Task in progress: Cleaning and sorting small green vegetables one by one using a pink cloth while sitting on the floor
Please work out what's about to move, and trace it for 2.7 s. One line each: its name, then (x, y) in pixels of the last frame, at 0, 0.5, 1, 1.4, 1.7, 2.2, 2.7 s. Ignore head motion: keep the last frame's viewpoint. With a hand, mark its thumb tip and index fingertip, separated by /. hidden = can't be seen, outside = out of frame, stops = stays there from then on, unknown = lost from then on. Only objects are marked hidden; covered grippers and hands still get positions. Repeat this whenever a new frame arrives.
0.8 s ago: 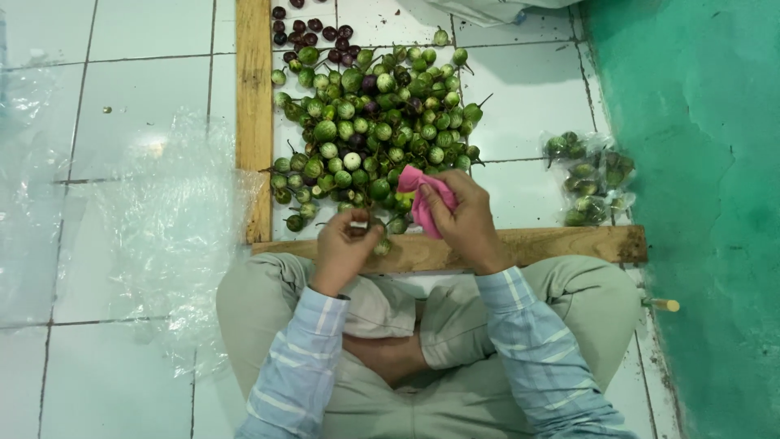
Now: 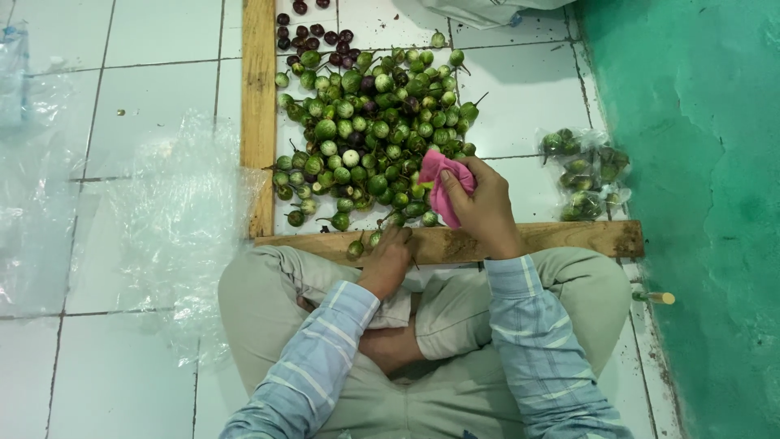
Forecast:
pink cloth: (445, 185) (460, 237) (469, 238) stops
clear plastic bag: (201, 293) (201, 293) (201, 293) (201, 293) (201, 293) (221, 262) (213, 266)
left hand: (407, 251)/(411, 248) (396, 248)/(397, 239) (355, 236)/(353, 224) (178, 274)/(170, 266) (196, 261)/(181, 237) (197, 239)/(194, 246) (138, 253)/(141, 270)
right hand: (441, 173)/(445, 171) (450, 229)/(467, 221) (390, 232)/(392, 216) (298, 249)/(295, 246) (212, 256)/(212, 246) (201, 236)/(215, 238) (224, 219)/(237, 211)

